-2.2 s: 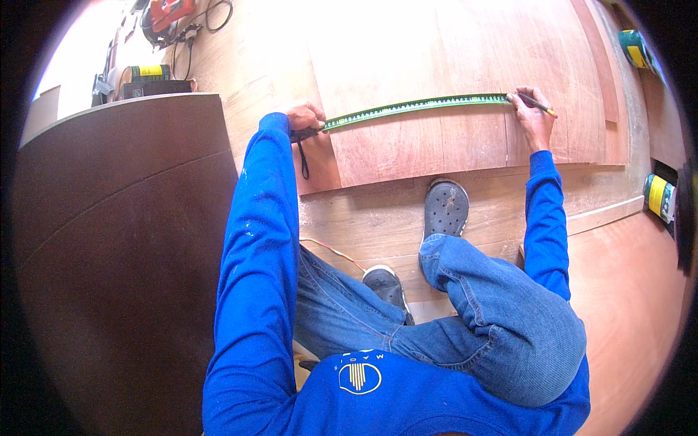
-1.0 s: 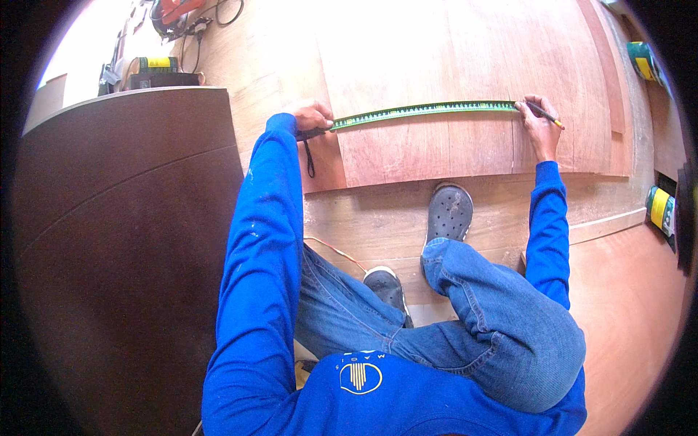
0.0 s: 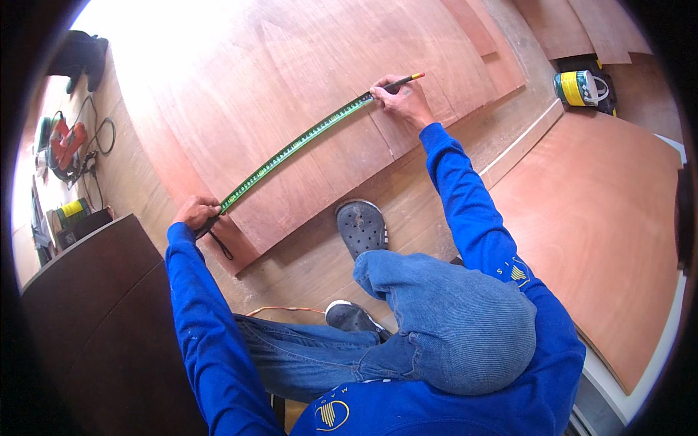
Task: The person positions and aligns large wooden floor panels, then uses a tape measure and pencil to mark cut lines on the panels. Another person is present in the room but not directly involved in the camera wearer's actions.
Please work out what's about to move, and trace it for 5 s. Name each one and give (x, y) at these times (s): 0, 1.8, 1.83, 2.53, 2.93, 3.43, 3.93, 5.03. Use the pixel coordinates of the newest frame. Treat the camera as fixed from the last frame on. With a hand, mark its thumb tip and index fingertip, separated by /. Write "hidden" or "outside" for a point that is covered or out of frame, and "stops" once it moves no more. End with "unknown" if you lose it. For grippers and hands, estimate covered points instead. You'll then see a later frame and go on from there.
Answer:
black tape measure with green blade: (211, 222) (211, 225) (211, 222) (212, 222) (213, 223) (192, 307) outside hidden
black pencil with orange end: (400, 83) (393, 85) (393, 81) (394, 84) (400, 73) (461, 144) (525, 260) hidden
left hand: (217, 210)/(218, 212) (218, 212)/(218, 215) (218, 212)/(219, 215) (219, 211)/(220, 214) (217, 211)/(219, 215) (194, 301)/(197, 305) outside/(206, 434) unknown
right hand: (374, 89)/(376, 91) (374, 98)/(376, 97) (373, 97)/(375, 95) (374, 97)/(375, 95) (381, 78)/(387, 81) (460, 159)/(467, 168) (524, 284)/(523, 278) unknown

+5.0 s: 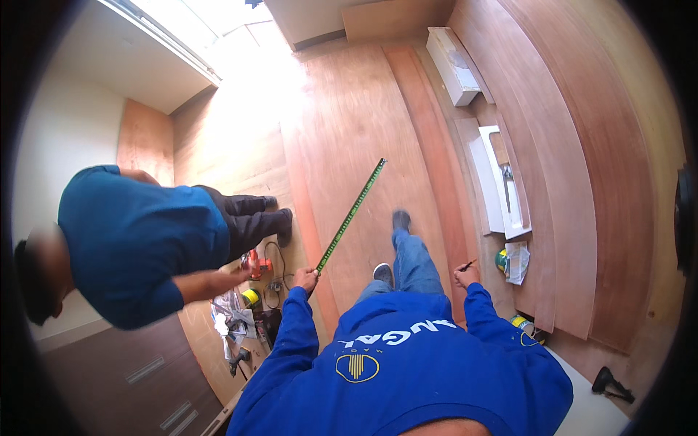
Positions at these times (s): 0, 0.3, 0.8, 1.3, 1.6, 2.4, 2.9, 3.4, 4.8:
black tape measure with green blade: (313, 276) (299, 234) (254, 161) (255, 109) (275, 114) (283, 111) (283, 111) (284, 111) (283, 104)
black pencil with orange end: (466, 266) (467, 217) (419, 67) (371, 95) (362, 88) (353, 88) (352, 88) (359, 88) (353, 85)
left hand: (315, 272)/(317, 274) (299, 229)/(300, 231) (257, 156)/(257, 160) (258, 106)/(257, 110) (277, 111)/(275, 115) (285, 109)/(284, 112) stops
right hand: (456, 273)/(454, 274) (456, 218)/(457, 222) (408, 72)/(407, 72) (361, 93)/(361, 95) (357, 85)/(358, 88) (349, 83)/(352, 84) (348, 83)/(350, 84) (354, 81)/(356, 82) (347, 88)/(348, 88)

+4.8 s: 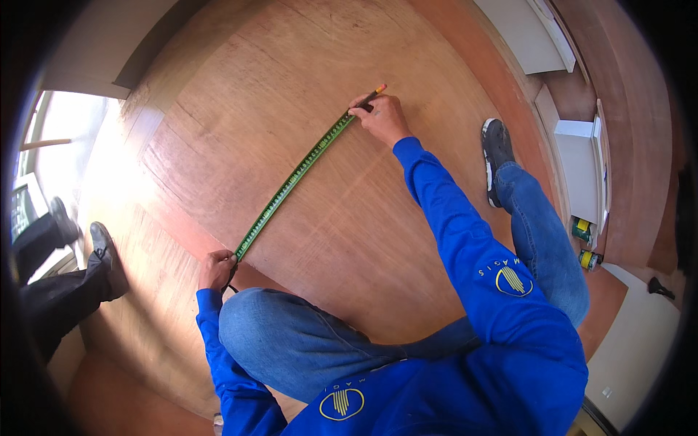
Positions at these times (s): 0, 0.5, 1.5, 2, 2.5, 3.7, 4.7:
black tape measure with green blade: (231, 269) (229, 266) (117, 320) outside outside (612, 319) outside
black pencil with orange end: (370, 97) (374, 102) hidden hidden hidden (619, 84) outside
left hand: (233, 257)/(235, 263) (233, 257)/(236, 262) (116, 291)/(123, 293) outside unknown
right hand: (356, 112)/(358, 110) (357, 114)/(358, 112) outside (585, 275)/(584, 270) (633, 189)/(629, 198) (618, 128)/(605, 115) outside

